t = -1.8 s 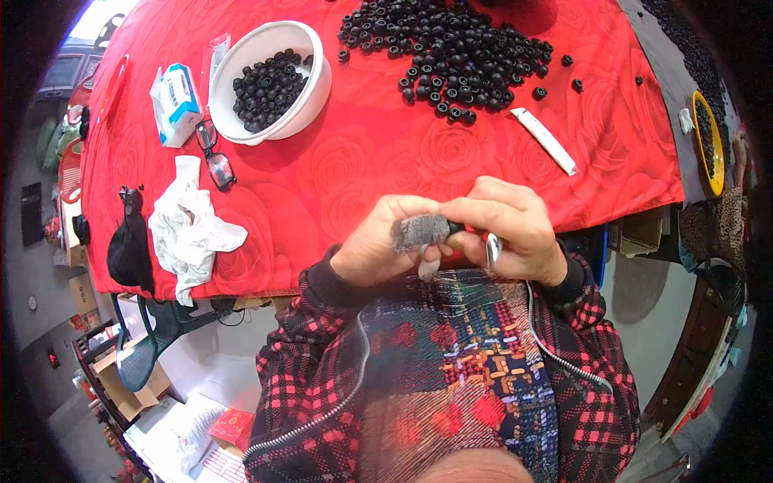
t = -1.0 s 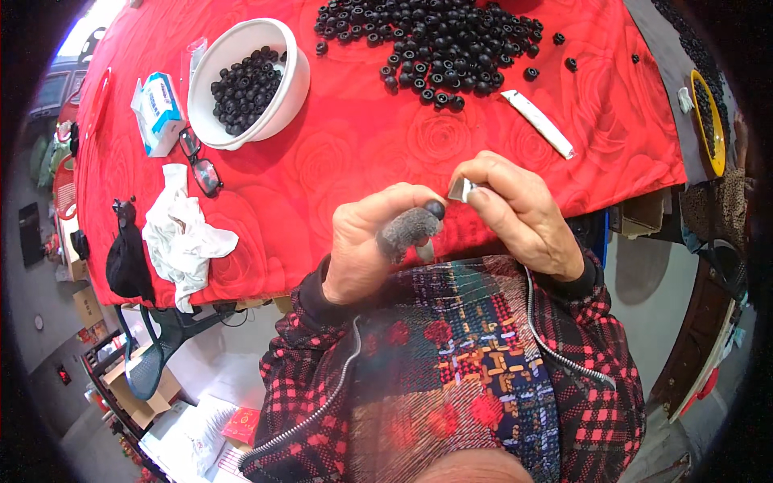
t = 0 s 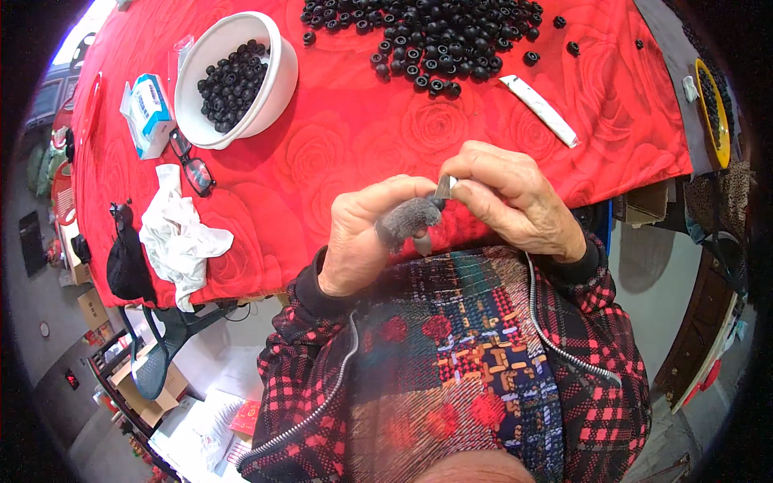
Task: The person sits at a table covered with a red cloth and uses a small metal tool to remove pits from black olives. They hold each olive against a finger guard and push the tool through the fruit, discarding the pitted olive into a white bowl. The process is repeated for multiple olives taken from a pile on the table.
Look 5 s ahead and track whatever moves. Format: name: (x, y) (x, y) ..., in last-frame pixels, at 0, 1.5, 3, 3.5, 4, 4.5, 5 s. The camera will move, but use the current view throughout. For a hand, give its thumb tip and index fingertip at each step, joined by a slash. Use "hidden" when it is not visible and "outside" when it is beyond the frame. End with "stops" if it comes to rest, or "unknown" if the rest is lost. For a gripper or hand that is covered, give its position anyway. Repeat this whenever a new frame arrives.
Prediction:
small metal blade tool: (446, 187) (486, 138) (493, 195) (455, 186) (446, 184) stops
black olive: hidden hidden (441, 212) (432, 203) stops
left hand: (420, 211)/(435, 190) (389, 74)/(374, 59) (433, 227)/(445, 199) (423, 227)/(431, 189) (422, 223)/(430, 187) (420, 221)/(438, 191) (423, 214)/(438, 195)
right hand: (459, 188)/(449, 182) (478, 146)/(480, 135) (464, 218)/(459, 169) (460, 195)/(450, 181) (451, 191)/(446, 179) (452, 196)/(445, 183) (450, 198)/(445, 189)

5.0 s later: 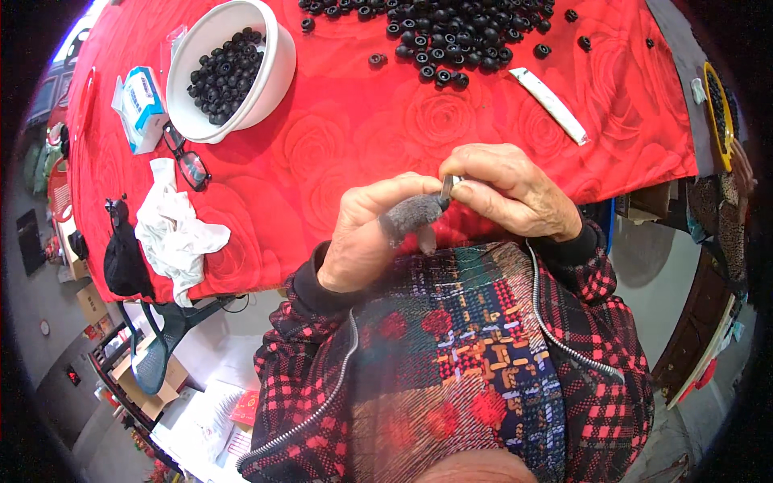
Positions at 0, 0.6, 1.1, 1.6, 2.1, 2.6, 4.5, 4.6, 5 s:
small metal blade tool: (449, 186) (448, 194) (470, 201) (452, 180) (452, 182) (453, 209) (478, 209) (479, 213) (502, 250)
black olive: (440, 202) (433, 186) (423, 181) (434, 195) (434, 184) (437, 186) hidden hidden hidden
left hand: (428, 211)/(444, 192) (426, 211)/(441, 171) (414, 195)/(426, 169) (424, 210)/(439, 183) (425, 196)/(437, 172) (415, 180)/(438, 174) (431, 213)/(453, 195) (431, 223)/(453, 204) (444, 223)/(463, 201)
right hand: (456, 196)/(451, 186) (442, 211)/(433, 167) (462, 218)/(454, 178) (460, 188)/(451, 173) (462, 192)/(454, 174) (452, 224)/(433, 173) (457, 208)/(445, 179) (458, 213)/(446, 184) (458, 222)/(464, 196)

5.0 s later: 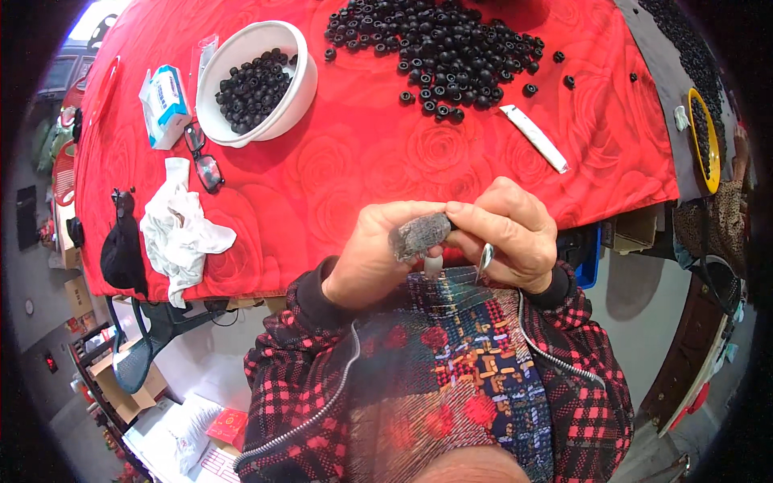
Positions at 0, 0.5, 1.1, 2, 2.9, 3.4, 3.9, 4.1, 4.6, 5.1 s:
small metal blade tool: (487, 256) (491, 268) (459, 199) (452, 204) (450, 208) (457, 192) (446, 201) (446, 201) (482, 216) (468, 224)
black olive: (449, 222) (449, 216) (439, 216) (443, 220) (442, 224) (436, 211) (441, 219) (441, 219) (421, 195) (434, 202)
left hand: (436, 233)/(454, 217) (431, 225)/(452, 205) (427, 224)/(444, 206) (425, 226)/(446, 208) (423, 220)/(443, 216) (417, 209)/(439, 205) (423, 215)/(444, 216) (423, 215)/(444, 214) (409, 198)/(427, 198) (418, 200)/(436, 208)
right hand: (448, 234)/(454, 206) (449, 242)/(461, 214) (466, 205)/(460, 192) (460, 210)/(452, 200) (456, 214)/(454, 209) (462, 196)/(458, 194) (453, 205)/(448, 202) (454, 205)/(449, 202) (466, 234)/(462, 217) (439, 215)/(439, 191)

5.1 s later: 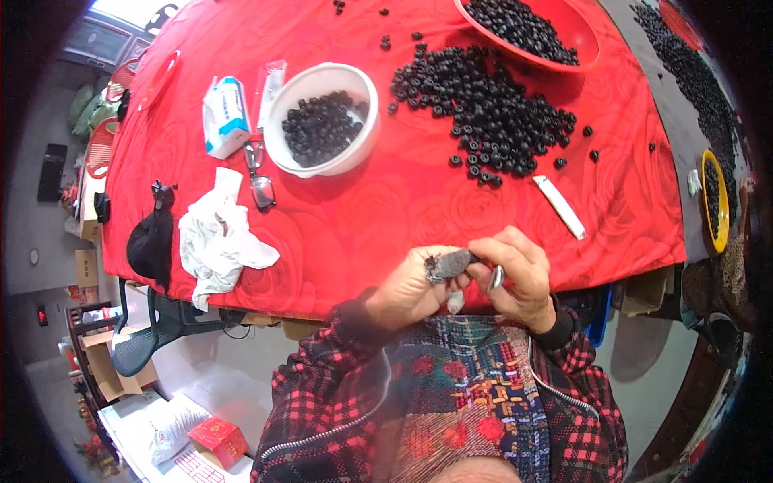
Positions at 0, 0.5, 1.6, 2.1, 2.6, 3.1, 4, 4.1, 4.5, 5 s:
small metal blade tool: (496, 278) (515, 267) (513, 301) (483, 257) (480, 255) (476, 257) (492, 308) (496, 309) (514, 316) (488, 264)
black olive: (470, 256) (469, 254) (471, 270) (470, 271) (468, 267) (465, 258) (472, 259) (473, 263) (476, 272) (475, 274)
left hand: (457, 252)/(470, 261) (463, 269)/(466, 243) (461, 286)/(477, 264) (452, 272)/(471, 257) (449, 265)/(470, 253) (446, 256)/(466, 246) (453, 258)/(474, 257) (454, 259)/(475, 255) (461, 273)/(479, 261) (461, 278)/(476, 265)
right hand: (473, 268)/(477, 247) (476, 268)/(482, 248) (484, 299)/(491, 259) (488, 263)/(485, 252) (483, 263)/(483, 249) (477, 271)/(478, 262) (469, 283)/(478, 261) (469, 285)/(478, 263) (483, 302)/(496, 273) (493, 272)/(489, 259)

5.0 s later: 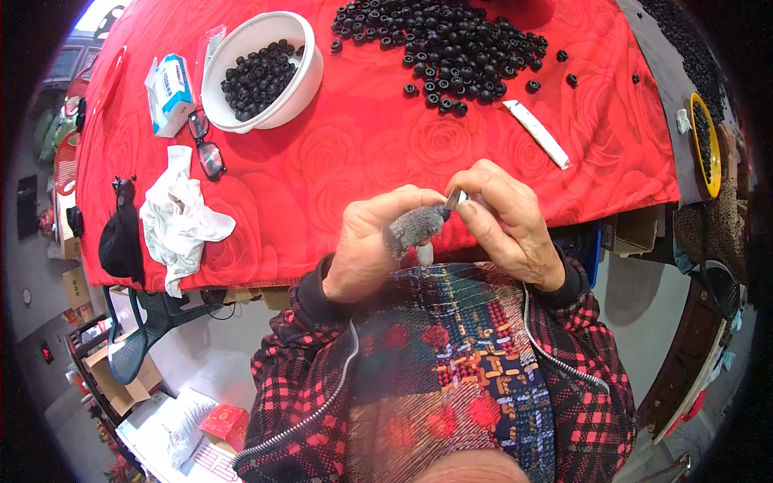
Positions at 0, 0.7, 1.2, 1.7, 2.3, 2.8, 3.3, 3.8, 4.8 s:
small metal blade tool: (457, 199) (452, 198) (475, 209) (481, 236) (513, 167) (509, 175) (505, 177) (500, 178) (503, 198)
black olive: (443, 213) (441, 211) (442, 201) (437, 194) hidden hidden hidden hidden hidden
handful of black olives: (446, 93) (446, 93) (446, 93) (446, 93) (446, 93) (462, 76) (421, 145) (412, 144) (412, 144)
left hand: (426, 218)/(443, 202) (419, 214)/(440, 199) (424, 193)/(445, 197) (406, 188)/(427, 187) (367, 82)/(349, 44) (493, 107)/(496, 86) (431, 171)/(443, 134) (345, 150)/(341, 131) (409, 201)/(430, 191)
right hand: (464, 208)/(457, 193) (459, 207)/(456, 195) (443, 216)/(445, 185) (440, 204)/(445, 195) (490, 147)/(486, 147) (486, 151)/(484, 152) (481, 156)/(481, 153) (476, 158)/(478, 157) (448, 207)/(444, 171)

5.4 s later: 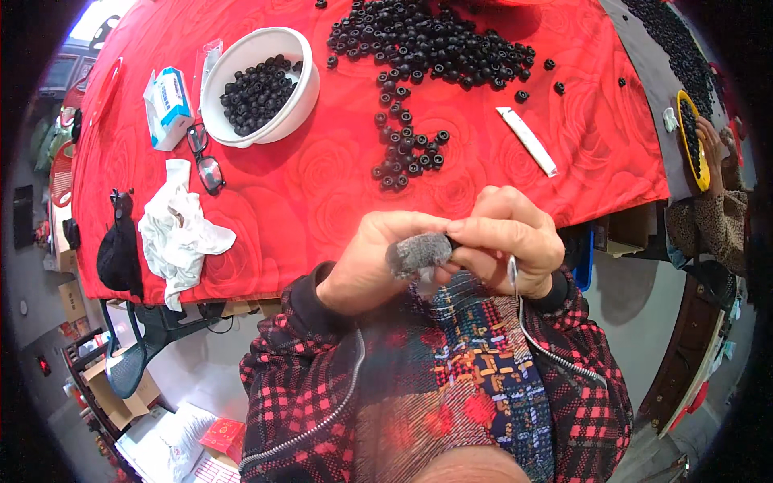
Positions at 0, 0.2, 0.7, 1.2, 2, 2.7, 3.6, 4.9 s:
small metal blade tool: (512, 273) (523, 288) (535, 290) (526, 281) (475, 214) (464, 215) (454, 224) (480, 211)
black olive: (453, 242) (462, 250) (475, 241) (472, 244) (454, 231) (454, 234) (447, 242) (434, 207)
left hand: (436, 248)/(456, 233) (441, 254)/(463, 240) (461, 252)/(483, 237) (449, 249)/(473, 236) (440, 240)/(457, 222) (432, 239)/(454, 221) (432, 236)/(450, 232) (417, 222)/(426, 194)
right hand: (448, 254)/(454, 226) (457, 265)/(469, 239) (468, 263)/(491, 239) (463, 262)/(477, 231) (480, 220)/(470, 206) (474, 223)/(464, 211) (461, 231)/(456, 221) (428, 219)/(435, 199)

